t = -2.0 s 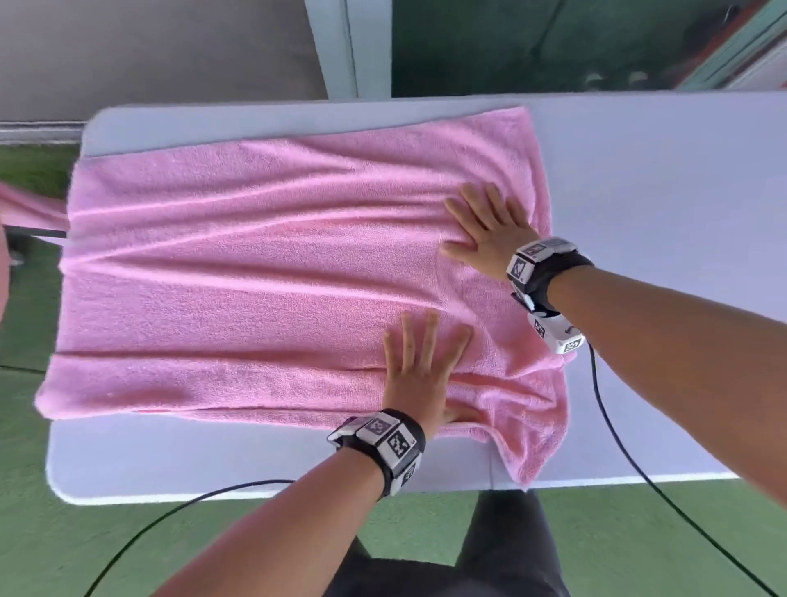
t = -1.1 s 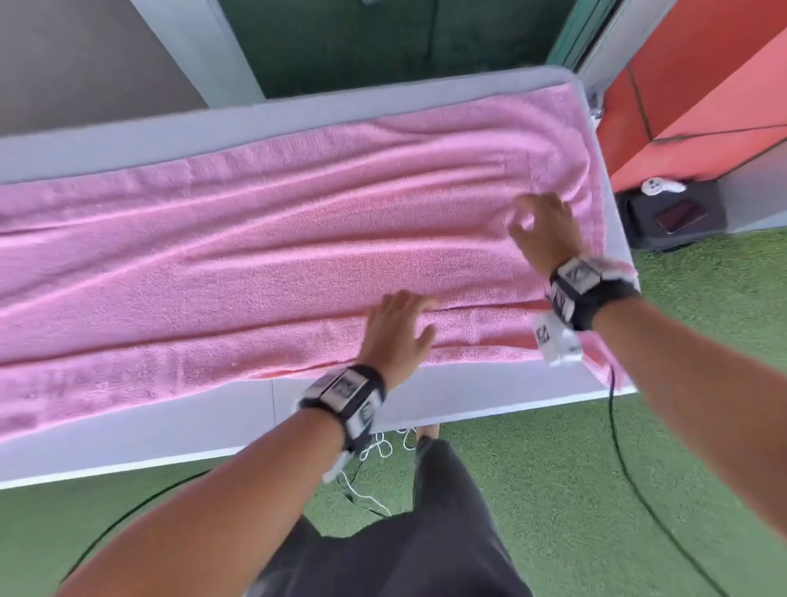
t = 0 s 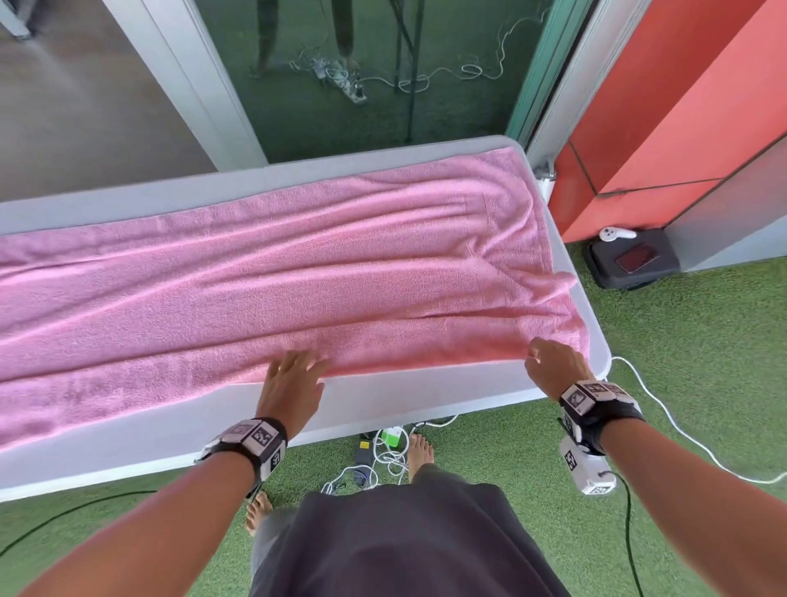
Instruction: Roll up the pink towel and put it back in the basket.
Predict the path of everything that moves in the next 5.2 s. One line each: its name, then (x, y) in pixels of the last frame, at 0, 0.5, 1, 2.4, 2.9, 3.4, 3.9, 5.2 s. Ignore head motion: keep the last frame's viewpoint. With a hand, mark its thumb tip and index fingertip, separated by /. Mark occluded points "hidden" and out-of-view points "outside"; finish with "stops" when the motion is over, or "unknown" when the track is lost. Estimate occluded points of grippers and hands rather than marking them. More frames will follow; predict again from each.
pink towel: (289, 283) (283, 291) (274, 318) (227, 321) (123, 345) (113, 344) (133, 332) (133, 332)
left hand: (319, 393)/(327, 366) (328, 387)/(339, 376) (344, 446)/(355, 434) (79, 485)/(90, 486) outside outside unknown
right hand: (534, 359)/(531, 360) (543, 382)/(535, 380) (527, 443)/(517, 435) (195, 468)/(196, 473) outside outside unknown

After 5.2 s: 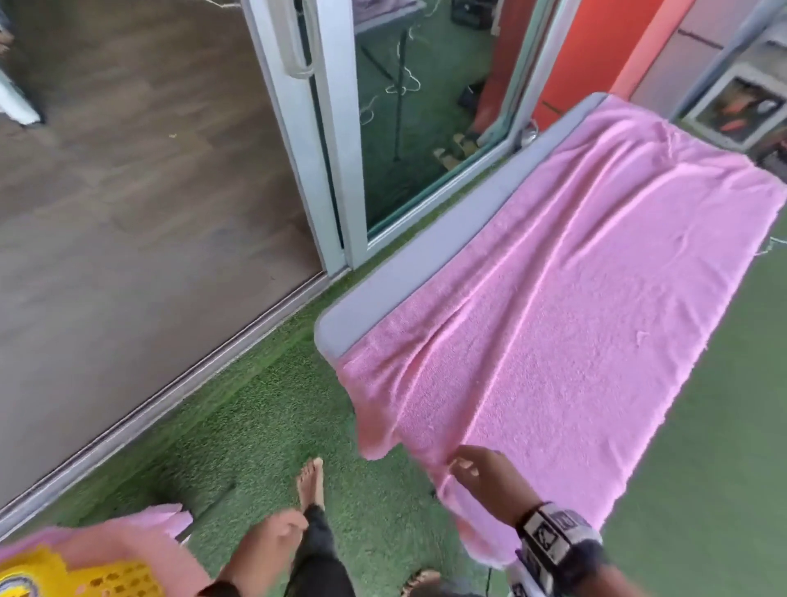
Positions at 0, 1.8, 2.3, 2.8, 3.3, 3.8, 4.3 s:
pink towel: (584, 302) (544, 245) (544, 282) stops

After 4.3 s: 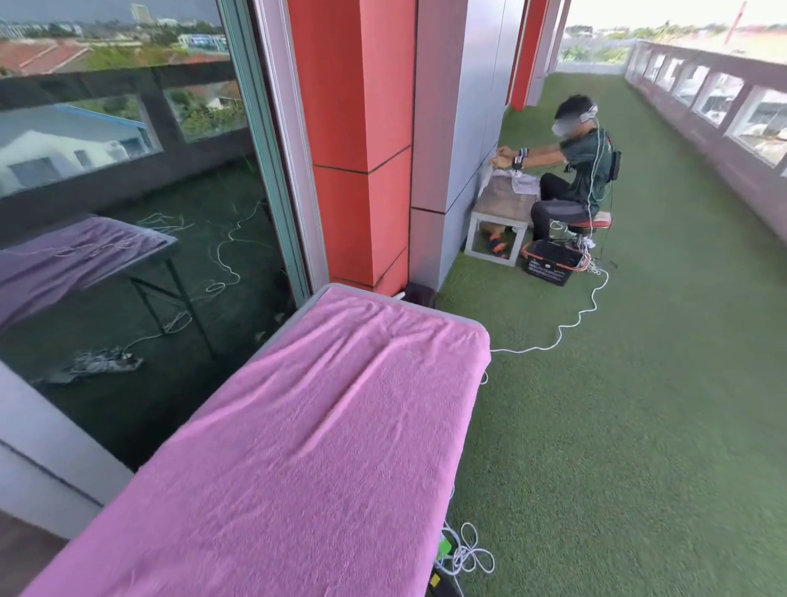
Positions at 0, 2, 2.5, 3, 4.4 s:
pink towel: (307, 462) (307, 462) (321, 463) (326, 444) (316, 456)

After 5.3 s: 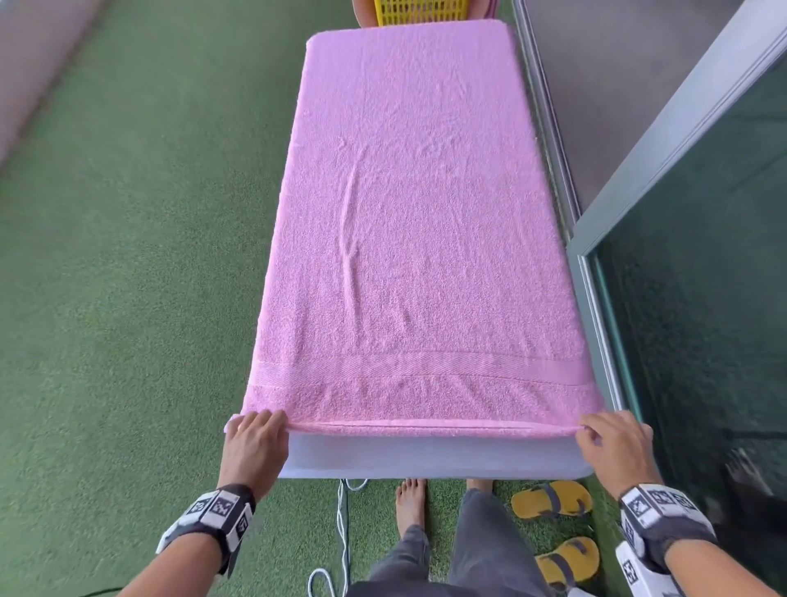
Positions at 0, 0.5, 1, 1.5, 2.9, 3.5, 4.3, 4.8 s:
pink towel: (418, 228) (419, 229) (418, 236) (417, 234) (420, 240) (417, 236) (418, 243) (418, 246)
left hand: (281, 425)/(283, 433) (292, 446)/(299, 426) (282, 418)/(285, 409) (279, 433)/(291, 423) (279, 440)/(296, 418) (287, 435)/(296, 412) (280, 448)/(300, 424) (283, 416)/(292, 405)
right hand: (590, 434)/(583, 441) (568, 449)/(561, 431) (577, 421)/(573, 418) (568, 437)/(550, 418) (551, 461)/(547, 429) (561, 435)/(548, 411) (559, 449)/(549, 430) (561, 418)/(556, 410)

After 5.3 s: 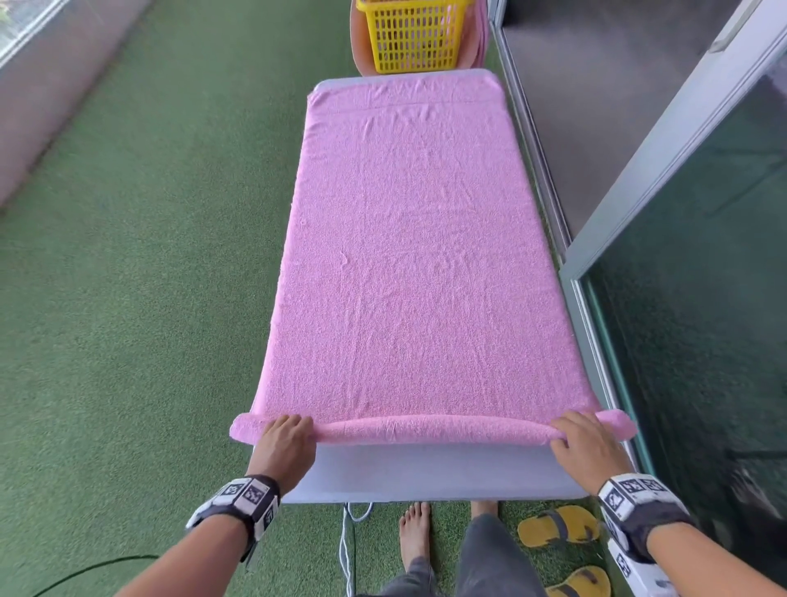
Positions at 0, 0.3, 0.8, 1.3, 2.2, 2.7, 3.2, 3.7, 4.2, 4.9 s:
pink towel: (421, 271) (420, 269) (423, 287) (424, 305) (425, 323) (424, 328) (423, 329) (423, 334) (425, 341) (422, 333)
left hand: (312, 429)/(310, 443) (303, 437)/(310, 406) (314, 469)/(314, 468) (309, 502)/(310, 472) (317, 510)/(316, 481) (323, 488)/(321, 481) (318, 470)/(320, 458) (318, 486)/(319, 466) (318, 481)/(319, 469) (313, 446)/(305, 410)
right hand: (558, 438)/(550, 437) (556, 429)/(553, 397) (561, 474)/(554, 457) (560, 499)/(553, 470) (562, 503)/(551, 468) (557, 483)/(545, 449) (556, 481)/(543, 456) (553, 482)/(539, 466) (557, 476)/(547, 450) (549, 427)/(543, 398)

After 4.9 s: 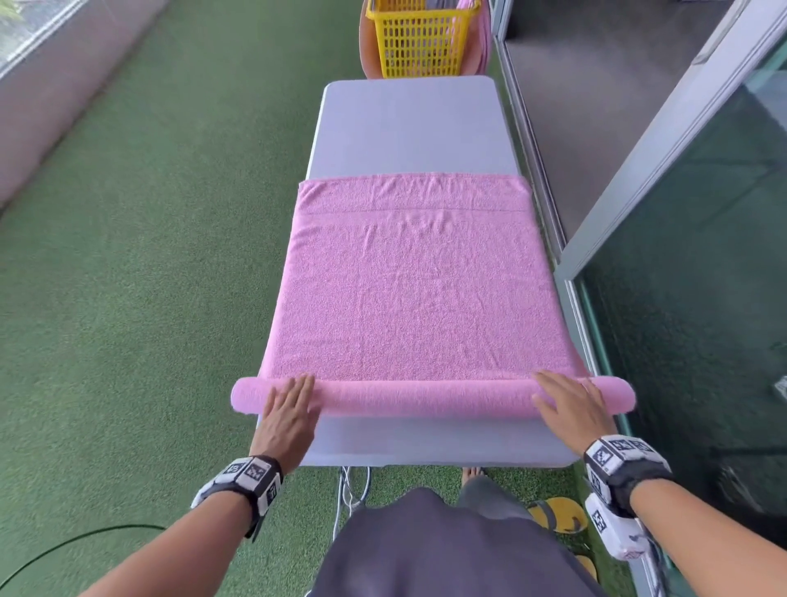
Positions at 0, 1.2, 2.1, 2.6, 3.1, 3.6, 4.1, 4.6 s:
pink towel: (421, 308) (426, 326) (425, 330) (424, 333) (427, 352) (427, 361) (429, 368) (432, 388)
left hand: (316, 407)/(309, 376) (325, 438)/(325, 415) (338, 418)/(326, 374) (339, 398)/(324, 368) (335, 408)/(325, 378) (332, 409)/(321, 379) (333, 397)/(322, 369) (311, 421)/(313, 395)
right hand: (536, 397)/(531, 371) (521, 425)/(515, 393) (511, 418)/(517, 379) (511, 393)/(520, 362) (511, 402)/(524, 370) (522, 401)/(527, 369) (528, 390)/(526, 367) (557, 430)/(541, 391)

